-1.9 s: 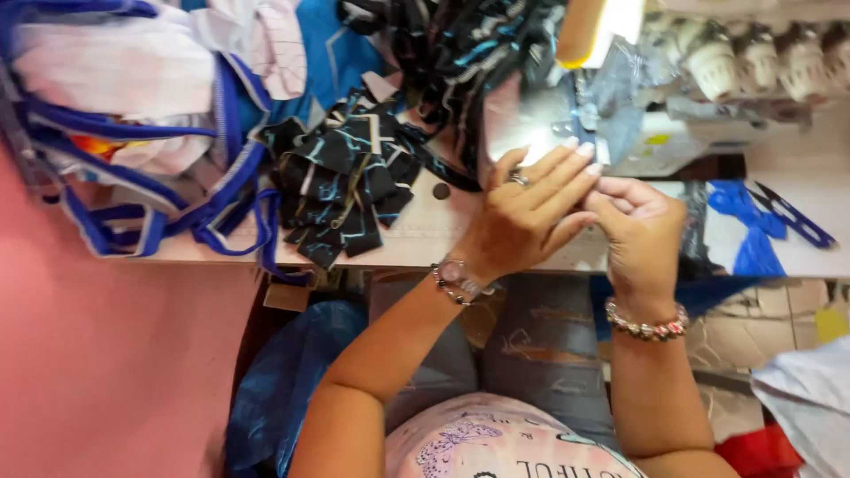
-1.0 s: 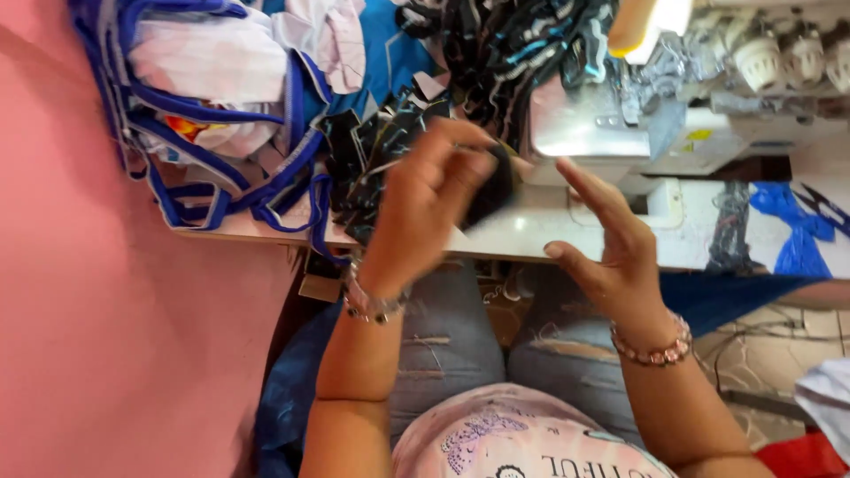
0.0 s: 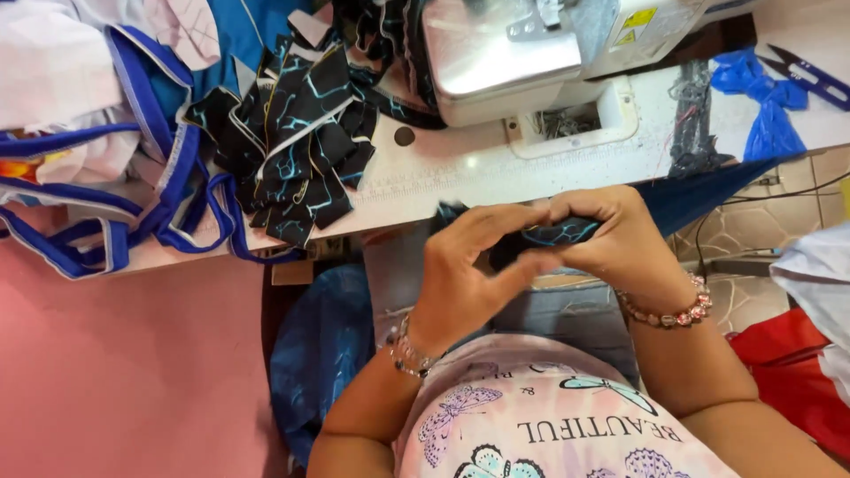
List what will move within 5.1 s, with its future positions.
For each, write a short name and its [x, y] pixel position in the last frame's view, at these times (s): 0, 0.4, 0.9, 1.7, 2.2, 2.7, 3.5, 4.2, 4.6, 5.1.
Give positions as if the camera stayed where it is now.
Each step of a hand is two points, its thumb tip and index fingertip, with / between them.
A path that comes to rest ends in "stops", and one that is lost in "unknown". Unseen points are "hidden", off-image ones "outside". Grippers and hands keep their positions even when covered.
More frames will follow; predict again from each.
black fabric strip with blue pattern: [538, 235] [541, 227] [540, 230] [520, 202] [536, 179] [554, 106] [569, 83] [553, 124] [550, 111] [547, 106]
left hand: [555, 263]/[543, 215] [535, 237]/[523, 208] [532, 246]/[522, 227] [523, 198]/[517, 173] [533, 163]/[531, 152] [544, 40]/[539, 32] [563, 55]/[545, 28] [568, 218]/[571, 221] [551, 211]/[572, 222] [546, 207]/[566, 218]
right hand: [531, 253]/[554, 233] [540, 238]/[542, 224] [551, 223]/[546, 211] [514, 224]/[510, 221] [517, 220]/[531, 199] [538, 131]/[533, 143] [565, 119]/[561, 116] [565, 126]/[533, 128] [533, 158]/[529, 143] [533, 154]/[529, 139]

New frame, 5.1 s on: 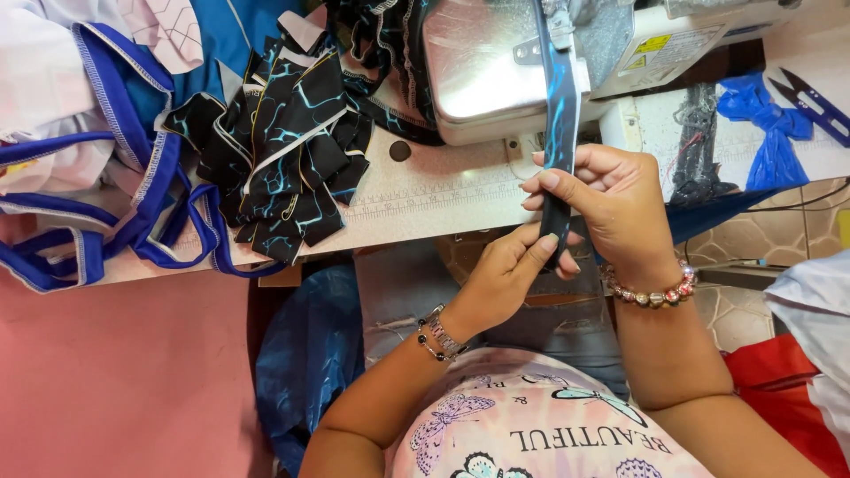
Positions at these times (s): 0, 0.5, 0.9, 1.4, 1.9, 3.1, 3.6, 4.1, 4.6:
black fabric strip with blue pattern: [560, 133] [562, 129] [559, 132] [561, 130] [561, 142] [558, 65] hidden hidden hidden
black fabric strip with blue pattern: hidden hidden [298, 129] [298, 129] [298, 129] [298, 129] [286, 138] [290, 120] [528, 211]
left hand: [552, 233]/[572, 244] [551, 219]/[558, 218] [568, 226]/[578, 227] [559, 225]/[577, 227] [568, 228]/[576, 230] [589, 172]/[581, 111] [332, 87]/[317, 69] [287, 100]/[282, 86] [454, 247]/[449, 224]
right hand: [541, 178]/[537, 161] [581, 128]/[548, 141] [547, 183]/[541, 166] [544, 171]/[540, 158] [576, 143]/[543, 153] [564, 142]/[562, 149] [581, 145]/[574, 135] [528, 218]/[523, 196] [578, 194]/[584, 167]

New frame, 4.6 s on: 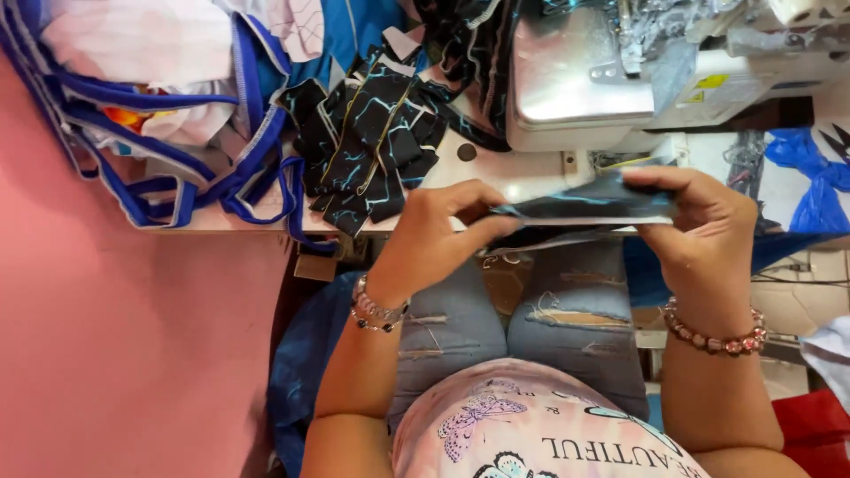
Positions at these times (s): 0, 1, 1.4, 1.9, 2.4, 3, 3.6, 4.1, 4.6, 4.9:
black fabric strip with blue pattern: [578, 208] [650, 216] [540, 247] [539, 242] [572, 207] [600, 170] [620, 139] [628, 128] [607, 157] [612, 153]
left hand: [513, 223]/[510, 205] [518, 255]/[521, 251] [542, 274]/[535, 264] [552, 243]/[528, 246] [560, 210]/[563, 205] [610, 121]/[619, 101] [632, 69]/[641, 50] [632, 107]/[633, 90] [597, 224]/[591, 224] [607, 230]/[616, 225]
right hand: [626, 197]/[634, 174] outside/[846, 200] [613, 289]/[573, 223] [559, 250]/[564, 239] [560, 217]/[574, 213] [595, 182]/[592, 185] [607, 157]/[607, 154] [620, 147]/[622, 141] [632, 138]/[625, 157] [671, 143]/[602, 167]

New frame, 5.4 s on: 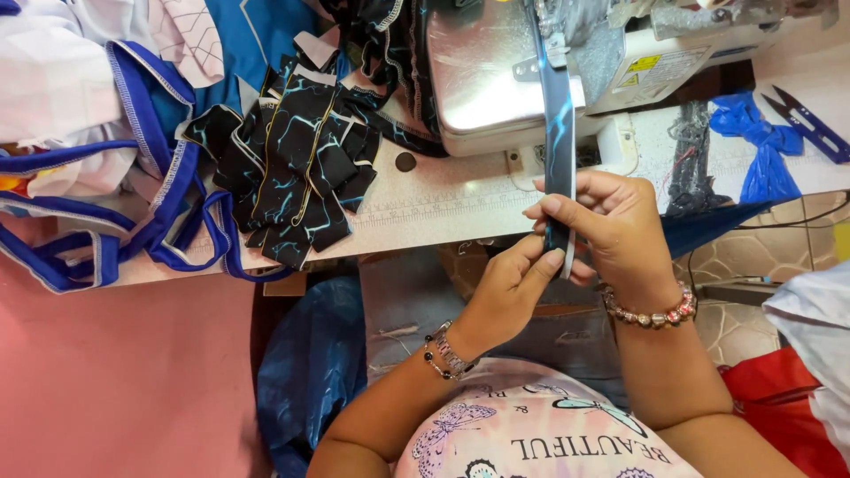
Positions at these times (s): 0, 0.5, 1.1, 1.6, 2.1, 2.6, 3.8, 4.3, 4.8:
black fabric strip with blue pattern: [559, 146] [558, 139] [559, 134] [557, 142] [557, 139] [558, 149] [551, 73] hidden hidden
left hand: [562, 246]/[580, 256] [556, 231]/[575, 248] [566, 220]/[578, 220] [553, 225]/[575, 235] [553, 231]/[565, 226] [561, 241]/[568, 239] [546, 134]/[541, 124] [303, 3]/outside outside
right hand: [542, 198]/[538, 189] [542, 180]/[537, 172] [543, 165]/[544, 164] [539, 165]/[540, 160] [539, 163]/[538, 151] [548, 185]/[546, 179] [564, 135]/[560, 134] [591, 172]/[587, 173] [533, 198]/[528, 184]

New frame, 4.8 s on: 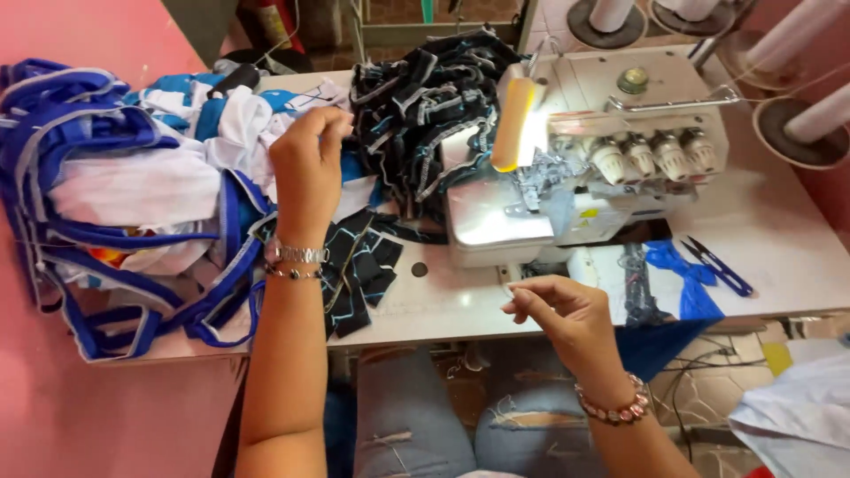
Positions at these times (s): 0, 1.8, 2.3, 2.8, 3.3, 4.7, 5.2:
black fabric strip with blue pattern: hidden [380, 162] [452, 206] [692, 426] [513, 358] [534, 288] [529, 266]
left hand: [345, 128]/[349, 124] [366, 121]/[360, 123] [430, 258]/[426, 239] [481, 442]/[510, 423] [491, 376]/[495, 342] [515, 296]/[524, 269] [528, 247]/[530, 232]
right hand: [512, 294]/[508, 285] [479, 270]/[471, 234] [556, 142]/[523, 119] outside [531, 355]/[516, 356] [526, 296]/[538, 291] [516, 278]/[524, 278]

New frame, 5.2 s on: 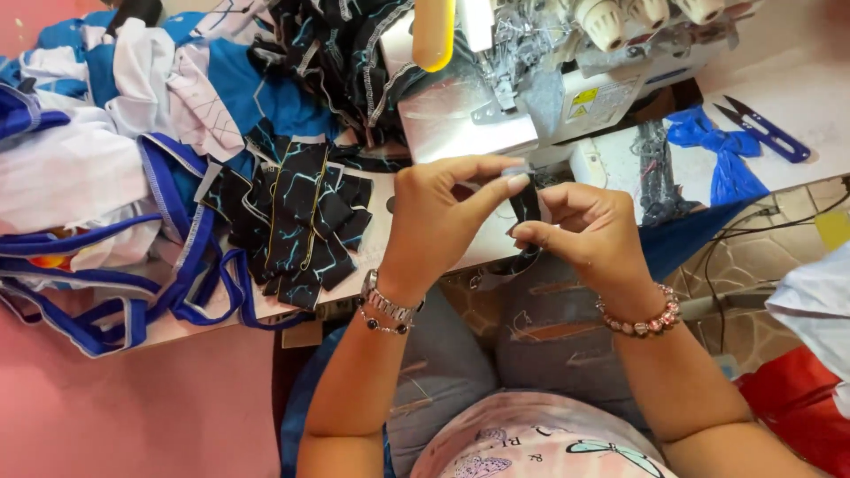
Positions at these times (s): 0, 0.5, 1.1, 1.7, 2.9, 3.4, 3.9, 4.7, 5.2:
black fabric strip with blue pattern: [525, 206] [509, 169] [519, 158] [514, 164] [516, 166] [518, 166] [517, 163] [518, 169] [513, 169]
left hand: [519, 184]/[519, 163] [490, 121]/[494, 118] [500, 134]/[497, 117] [499, 238]/[492, 204] [525, 245]/[548, 240] [533, 258]/[548, 255] [533, 255]/[553, 256] [531, 249]/[529, 240] [533, 239]/[538, 237]
right hand: [511, 220]/[522, 218] [506, 180]/[505, 193] [522, 183]/[519, 184] [518, 179]/[511, 177] [501, 192]/[504, 183] [515, 198]/[504, 199] [517, 188]/[505, 192] [503, 192]/[504, 193] [520, 171]/[512, 196]

